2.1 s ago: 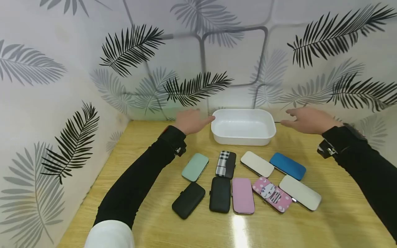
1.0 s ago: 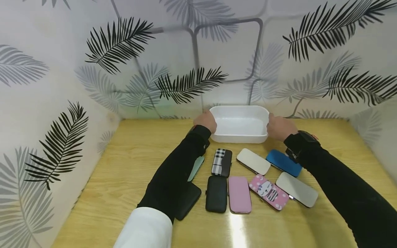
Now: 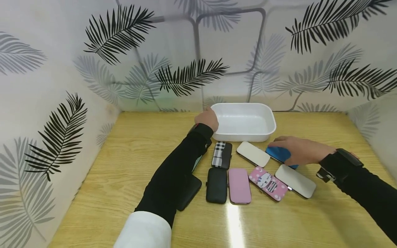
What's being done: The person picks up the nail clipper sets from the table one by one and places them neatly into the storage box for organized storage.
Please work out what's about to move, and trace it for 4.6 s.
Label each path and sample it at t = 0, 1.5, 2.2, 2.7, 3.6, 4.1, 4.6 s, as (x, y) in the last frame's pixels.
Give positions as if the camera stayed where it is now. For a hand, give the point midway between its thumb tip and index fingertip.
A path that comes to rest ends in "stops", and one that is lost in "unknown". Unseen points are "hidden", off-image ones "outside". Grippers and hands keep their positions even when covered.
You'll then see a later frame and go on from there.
blue cartoon nail clipper case: (281, 156) (263, 116) (253, 121) (253, 125) (256, 127) stops
right hand: (271, 151) (253, 117) (248, 122) (246, 125) (253, 130) (275, 179) (277, 173)

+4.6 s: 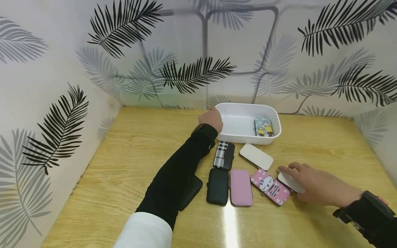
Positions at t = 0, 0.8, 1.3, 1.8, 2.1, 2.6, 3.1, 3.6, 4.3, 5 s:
plain cream nail clipper case: (294, 183) (261, 123) (238, 123) (235, 129) (238, 131) (239, 129) (244, 129) (245, 129) stops
right hand: (280, 177) (255, 123) (235, 121) (228, 127) (228, 128) (232, 130) (237, 132) (238, 131) (248, 151) (249, 159)

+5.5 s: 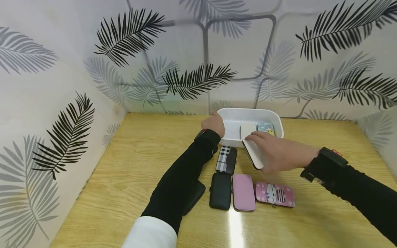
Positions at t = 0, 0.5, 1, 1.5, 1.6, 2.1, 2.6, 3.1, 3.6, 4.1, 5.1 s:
cream giraffe-print nail clipper case: (255, 153) (246, 127) (236, 132) (235, 134) (235, 134) (233, 134) stops
pink polka-dot cartoon nail clipper case: (275, 195) (275, 195) (275, 195) (275, 195) (275, 195) (275, 195) (275, 195) (275, 195) (275, 195) (274, 195) (270, 138)
right hand: (249, 152) (240, 127) (230, 132) (230, 133) (230, 134) (227, 133) (224, 134) (227, 126) (253, 159) (260, 190) (259, 134)

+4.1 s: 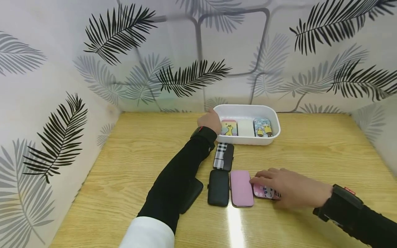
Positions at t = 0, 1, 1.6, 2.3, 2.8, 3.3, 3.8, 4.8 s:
pink polka-dot cartoon nail clipper case: (270, 190) (266, 134) (260, 124) (264, 129) (263, 129) (267, 130) stops
pink cartoon nail clipper case with plain back: (241, 188) (241, 188) (241, 188) (241, 188) (241, 188) (241, 188) (241, 193) (249, 127)
right hand: (257, 186) (255, 130) (249, 120) (253, 125) (250, 121) (232, 172) (232, 189) (242, 130)

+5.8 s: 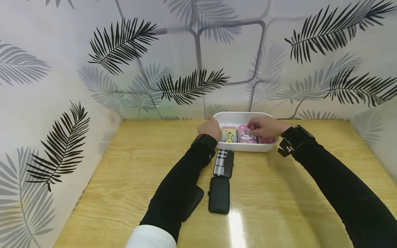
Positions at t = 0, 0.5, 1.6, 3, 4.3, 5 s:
plaid nail clipper case: (224, 164) (224, 164) (223, 164) (237, 168) (241, 138) (229, 132)
right hand: (246, 131) (241, 129) (223, 162) (230, 169) (236, 139) (223, 135)

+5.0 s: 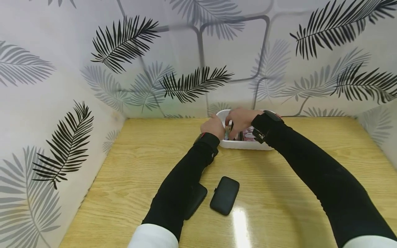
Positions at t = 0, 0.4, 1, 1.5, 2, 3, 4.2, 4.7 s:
black nail clipper case: (225, 196) (225, 196) (225, 196) (225, 196) (225, 196) (228, 193) (264, 129) (269, 131)
right hand: (226, 133) (221, 133) (220, 134) (223, 129) (227, 162) (222, 189) (256, 129) (257, 133)

